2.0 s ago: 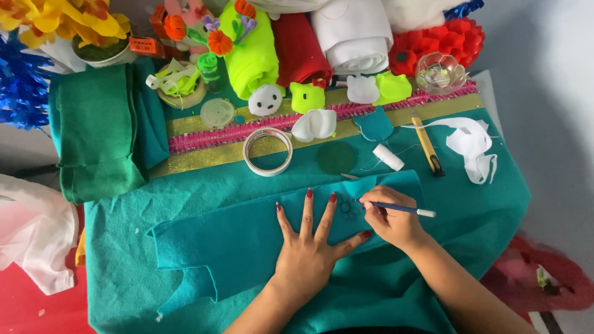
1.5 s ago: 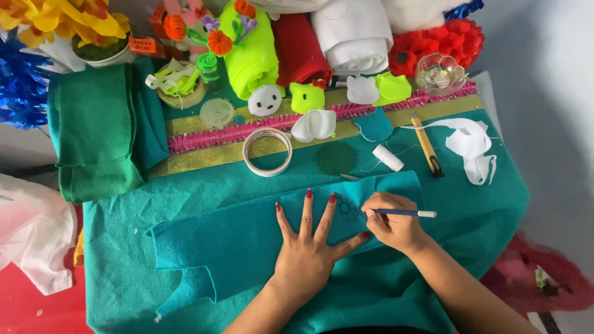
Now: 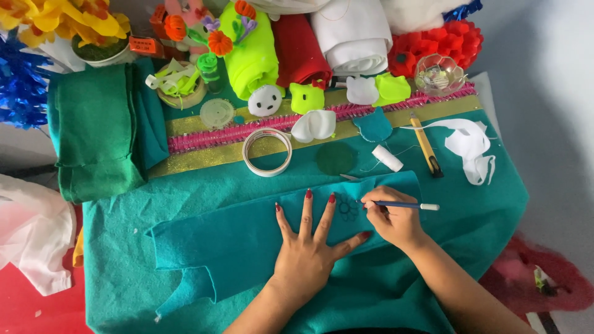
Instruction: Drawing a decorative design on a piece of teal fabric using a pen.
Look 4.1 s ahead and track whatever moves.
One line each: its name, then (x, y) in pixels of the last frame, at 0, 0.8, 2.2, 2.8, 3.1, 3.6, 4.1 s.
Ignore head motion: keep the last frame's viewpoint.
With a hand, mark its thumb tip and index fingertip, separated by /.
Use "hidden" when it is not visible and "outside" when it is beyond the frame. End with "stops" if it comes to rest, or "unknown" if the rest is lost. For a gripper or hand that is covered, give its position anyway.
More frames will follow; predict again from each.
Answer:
blue pen with white cap: (398, 204) (393, 207) (454, 187) (409, 180) (379, 197) (371, 195) (372, 195)
right hand: (368, 203)/(363, 200) (363, 206)/(358, 202) (430, 174)/(423, 168) (374, 186)/(362, 184) (353, 206)/(349, 211) (345, 211)/(340, 212) (343, 206)/(336, 205)

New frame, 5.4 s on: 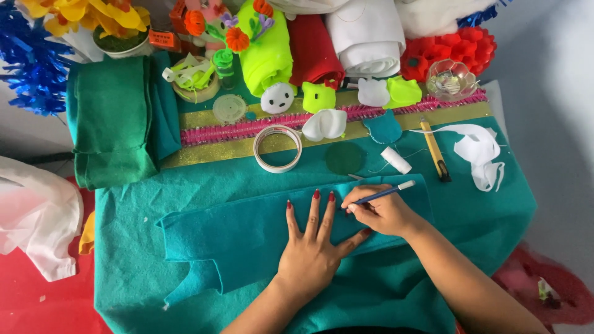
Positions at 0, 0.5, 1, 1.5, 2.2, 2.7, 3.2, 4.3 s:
blue pen with white cap: (378, 196) (380, 192) (381, 191) (379, 193) (430, 166) (400, 247) (397, 208) (385, 206)
left hand: (351, 250)/(373, 226) (352, 250)/(374, 226) (352, 250)/(373, 226) (351, 250)/(373, 226) (345, 259)/(358, 224) (352, 239)/(306, 188) stops
right hand: (351, 207)/(343, 206) (355, 205)/(349, 208) (357, 205)/(351, 209) (352, 205)/(344, 204) (405, 167)/(394, 165) (371, 230)/(359, 209) (363, 208)/(354, 210) (353, 208)/(346, 202)

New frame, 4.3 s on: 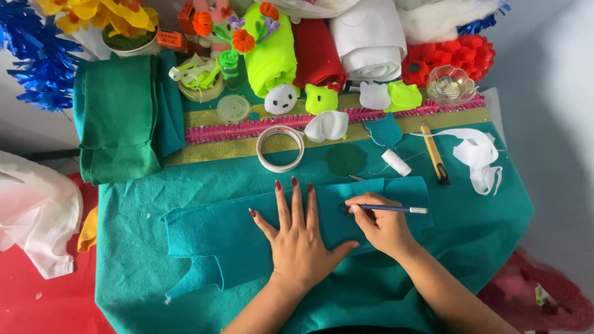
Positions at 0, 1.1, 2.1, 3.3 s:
blue pen with white cap: (386, 208) (395, 223) (387, 215) (450, 162)
left hand: (360, 244)/(310, 186) (365, 259)/(321, 187) (356, 264)/(322, 189) (360, 259)/(327, 191)
right hand: (354, 209)/(347, 203) (358, 218)/(356, 217) (352, 217)/(349, 212) (454, 183)/(460, 169)

